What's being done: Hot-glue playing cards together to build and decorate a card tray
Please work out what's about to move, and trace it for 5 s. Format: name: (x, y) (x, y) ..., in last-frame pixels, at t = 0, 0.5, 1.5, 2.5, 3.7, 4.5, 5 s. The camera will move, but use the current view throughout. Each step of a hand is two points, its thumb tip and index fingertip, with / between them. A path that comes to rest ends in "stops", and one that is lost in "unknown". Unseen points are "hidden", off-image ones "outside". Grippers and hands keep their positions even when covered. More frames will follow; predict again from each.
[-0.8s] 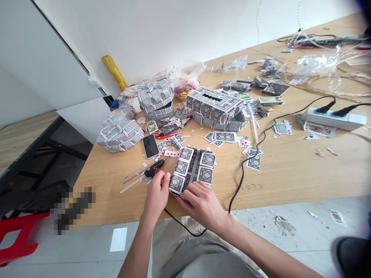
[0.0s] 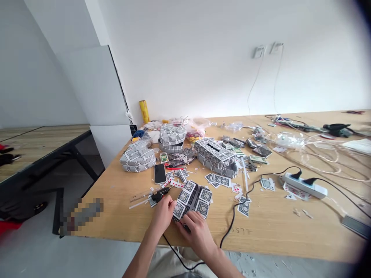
black-patterned playing card: (221, 180) (221, 180) (221, 180) (221, 180) (219, 178) (183, 152) (186, 151)
left hand: (174, 201)/(171, 208) (174, 201)/(172, 208) (173, 203)/(174, 208) (172, 183)/(176, 186) (162, 151)/(163, 154) (176, 153)/(178, 149) (181, 159)/(184, 153)
right hand: (181, 219)/(182, 227) (180, 219)/(183, 227) (180, 218)/(182, 225) (179, 221)/(181, 226) (220, 179)/(221, 181) (184, 154)/(183, 150) (186, 159)/(191, 140)

